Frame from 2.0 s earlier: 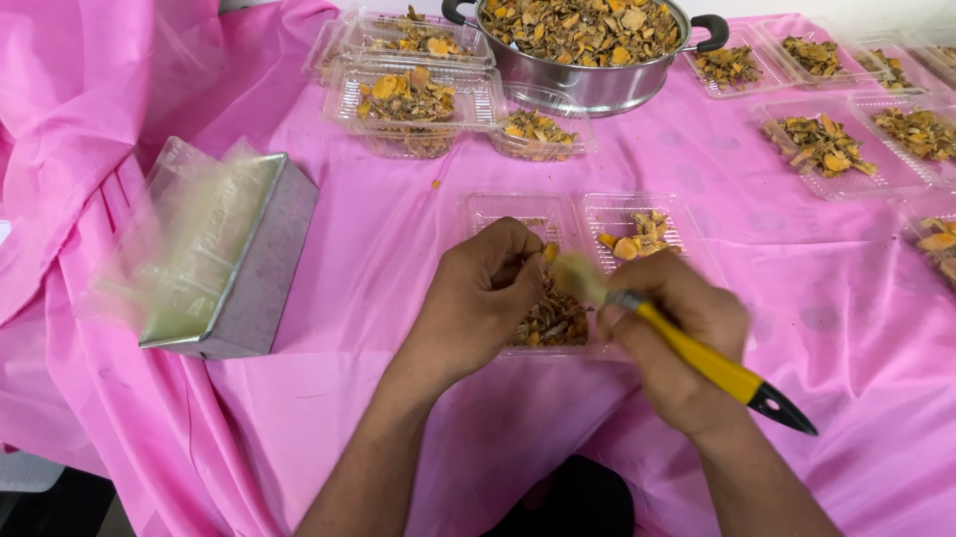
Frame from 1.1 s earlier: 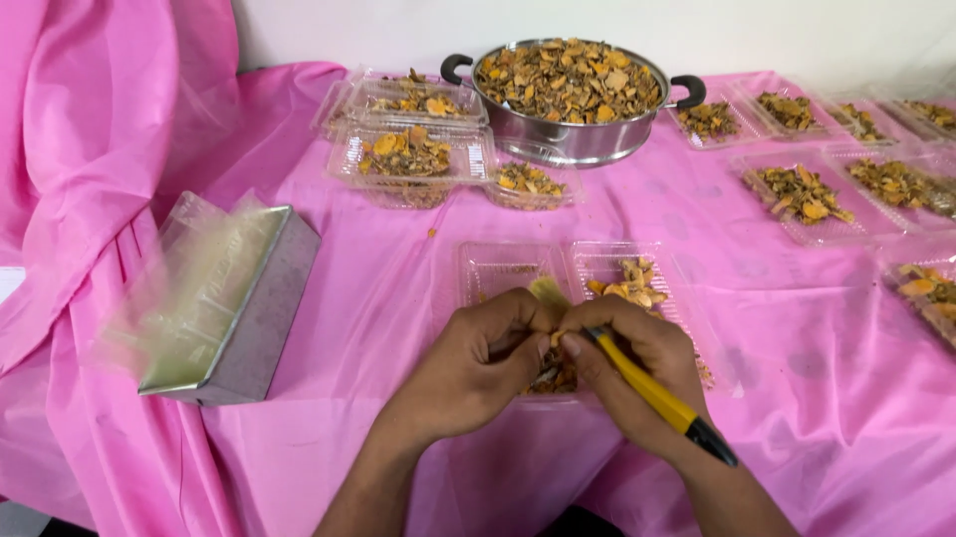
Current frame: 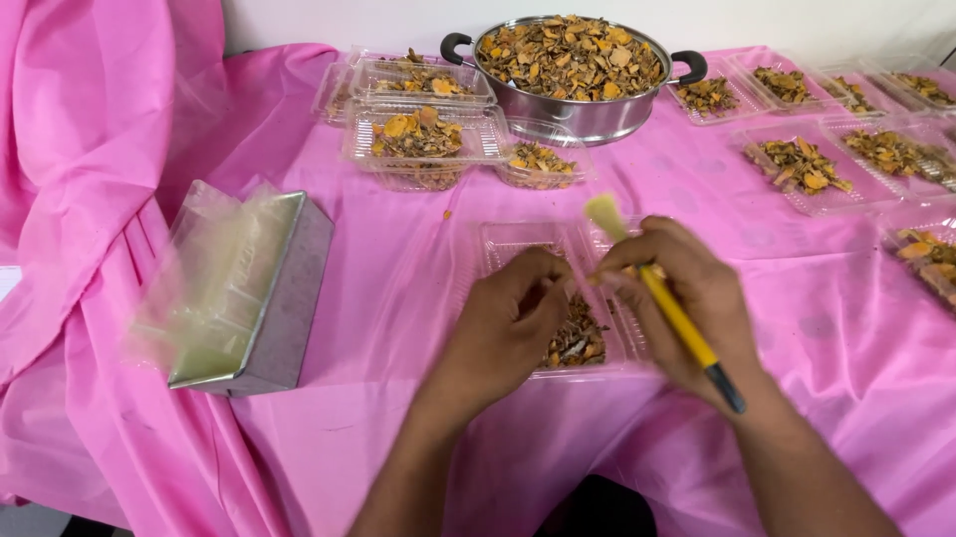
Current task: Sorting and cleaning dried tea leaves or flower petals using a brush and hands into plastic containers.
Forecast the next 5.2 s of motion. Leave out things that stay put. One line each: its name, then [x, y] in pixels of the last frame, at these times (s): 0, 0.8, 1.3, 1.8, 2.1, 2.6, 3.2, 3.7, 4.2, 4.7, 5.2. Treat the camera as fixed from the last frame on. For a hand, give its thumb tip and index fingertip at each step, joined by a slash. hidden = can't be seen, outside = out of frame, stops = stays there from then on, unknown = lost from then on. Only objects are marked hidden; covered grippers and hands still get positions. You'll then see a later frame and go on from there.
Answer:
yellow-handled brush: [668, 306] [615, 324] [633, 298] [644, 301] [679, 297] [703, 306] [725, 344] [690, 317] [695, 337] [661, 340] [734, 307]
left hand: [565, 291]/[574, 299] [501, 306]/[504, 273] [526, 303]/[535, 301] [548, 311]/[554, 310] [541, 317]/[545, 321] [540, 312]/[546, 310] [545, 314]/[556, 309] [543, 308]/[549, 310] [550, 298]/[543, 319] [558, 295]/[556, 315] [554, 289]/[558, 304]
right hand: [609, 269]/[607, 263] [569, 337]/[601, 348] [573, 317]/[568, 312] [582, 313]/[577, 302] [602, 292]/[588, 261] [639, 292]/[637, 269] [671, 297]/[677, 269] [641, 302]/[616, 288] [633, 297]/[619, 274] [626, 300]/[626, 287] [668, 260]/[667, 262]

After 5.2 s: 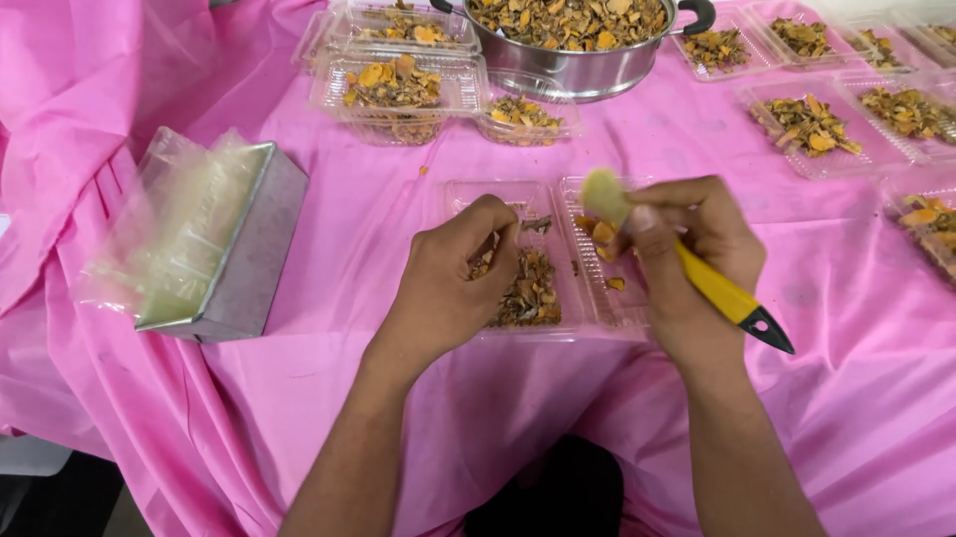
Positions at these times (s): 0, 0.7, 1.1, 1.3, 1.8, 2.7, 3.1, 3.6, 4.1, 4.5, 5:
yellow-handled brush: [690, 264] [666, 224] [543, 261] [531, 261] [597, 238] [637, 277] [626, 293] [627, 308] [618, 311] [595, 292] [608, 294]
small dried orange slice: hidden hidden hidden hidden [518, 238] [519, 238] [517, 233] [514, 226] [520, 227] [525, 229] [542, 253]
left hand: [508, 243]/[508, 257] [471, 237]/[478, 230] [458, 257]/[474, 212] [455, 258]/[475, 220] [490, 251]/[504, 258] [508, 250]/[514, 258] [504, 242]/[512, 250] [504, 242]/[513, 246] [507, 242]/[516, 248] [517, 238]/[522, 246] [540, 262]/[541, 273]
right hand: [626, 214]/[625, 216] [640, 202]/[617, 194] [516, 267]/[500, 275] [524, 278]/[495, 283] [522, 240]/[525, 243] [575, 246]/[567, 223] [580, 257]/[576, 235] [565, 276]/[558, 258] [579, 256]/[576, 232] [569, 248]/[556, 227] [551, 269]/[537, 258]

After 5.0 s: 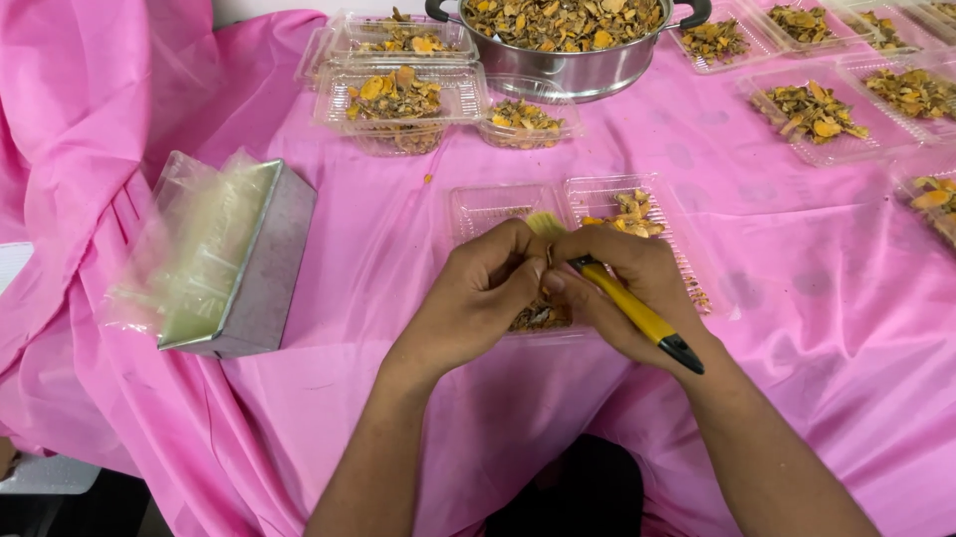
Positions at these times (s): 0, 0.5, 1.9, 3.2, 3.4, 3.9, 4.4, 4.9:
yellow-handled brush: [615, 294] [639, 280] [631, 274] [617, 275] [615, 285] [641, 300] [591, 301] [638, 287]
small dried orange slice: [548, 257] [559, 261] [544, 253] [543, 260] [545, 258] [524, 235] [531, 241] [555, 245]
left hand: [547, 265]/[548, 276] [540, 271]/[548, 282] [533, 262]/[530, 277] [534, 270]/[540, 286] [536, 270]/[535, 287] [516, 244]/[521, 259] [525, 246]/[537, 254] [514, 243]/[531, 229]
right hand: [558, 272]/[543, 262] [572, 251]/[557, 252] [587, 230]/[576, 213] [550, 264]/[553, 254] [556, 263]/[552, 253] [574, 271]/[582, 251] [548, 262]/[541, 243] [575, 252]/[559, 246]

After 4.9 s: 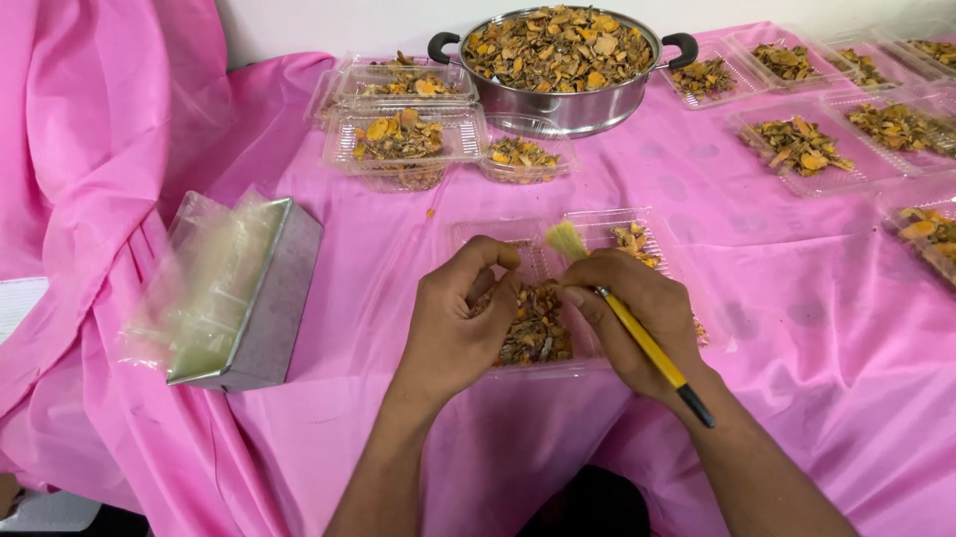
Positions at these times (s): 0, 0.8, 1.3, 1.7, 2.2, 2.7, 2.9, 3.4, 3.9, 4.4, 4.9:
yellow-handled brush: [630, 324] [617, 348] [630, 336] [605, 315] [643, 295] [601, 341] [602, 337] [594, 324] [583, 336] [614, 311] [609, 316]
small dried orange slice: [550, 283] [522, 277] [527, 262] [544, 275] hidden hidden hidden hidden hidden hidden hidden
left hand: [511, 281]/[526, 268] [526, 292]/[535, 298] [516, 281]/[527, 287] [529, 295]/[537, 298] [489, 299]/[498, 289] [468, 335]/[499, 302] [468, 336]/[497, 299] [473, 340]/[500, 290] [474, 337]/[499, 292] [501, 291]/[512, 298] [529, 301]/[535, 315]
right hand: [569, 290]/[554, 284] [583, 313]/[590, 284] [578, 304]/[568, 284] [554, 276]/[541, 265] [600, 277]/[579, 254] [554, 337]/[566, 340] [551, 334]/[561, 336] [543, 316]/[548, 319] [567, 327]/[555, 333] [552, 307]/[551, 307] [550, 308]/[545, 307]

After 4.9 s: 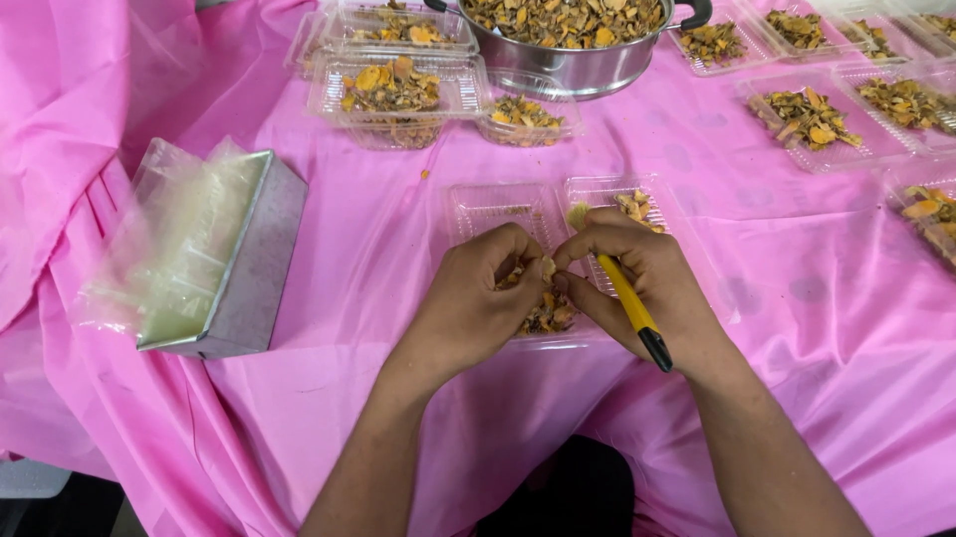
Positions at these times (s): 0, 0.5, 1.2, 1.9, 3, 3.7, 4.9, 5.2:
yellow-handled brush: [621, 286] [647, 277] [697, 280] [654, 317] [614, 293] [625, 283] [621, 269] [661, 241]
small dried yellow slice: [548, 268] [561, 263] [548, 269] [525, 232] [547, 254] [547, 249] [557, 243] hidden
left hand: [537, 269]/[543, 284] [542, 273]/[550, 288] [546, 296]/[534, 293] [522, 261]/[526, 267] [536, 267]/[543, 277] [540, 263]/[546, 270] [538, 258]/[541, 266] [528, 257]/[535, 253]
right hand: [559, 277]/[554, 275] [565, 264]/[569, 259] [609, 248]/[617, 221] [589, 275]/[582, 259] [555, 263]/[557, 248] [572, 257]/[566, 237] [598, 244]/[576, 236] [608, 221]/[599, 215]

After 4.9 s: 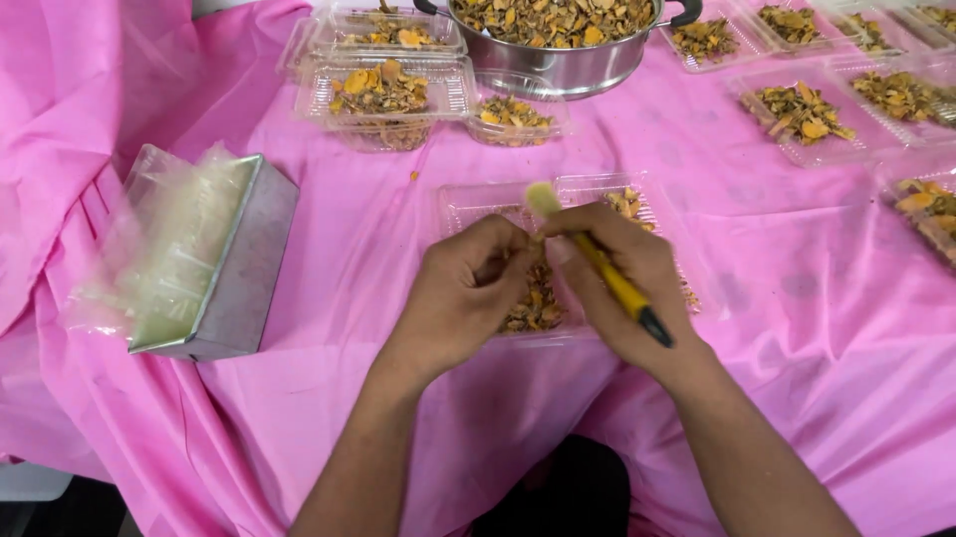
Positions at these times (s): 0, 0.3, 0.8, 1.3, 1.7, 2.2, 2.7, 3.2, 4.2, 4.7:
yellow-handled brush: [600, 264] [641, 234] [564, 275] [546, 276] [596, 253] [592, 264] [619, 260] [605, 317] [585, 271] [613, 259]
left hand: [520, 254]/[523, 263] [510, 253]/[517, 250] [459, 272]/[473, 237] [451, 277]/[470, 262] [517, 261]/[537, 251] [522, 263]/[535, 264] [520, 275]/[520, 275] [497, 248]/[494, 264] [522, 265]/[527, 275] [531, 275]/[548, 273]
right hand: [577, 239]/[555, 231] [589, 216]/[579, 210] [566, 312]/[514, 273] [533, 302]/[510, 300] [541, 261]/[536, 254] [540, 263]/[538, 263] [569, 256]/[557, 246] [589, 280]/[573, 256] [547, 267]/[532, 250] [559, 245]/[550, 240]

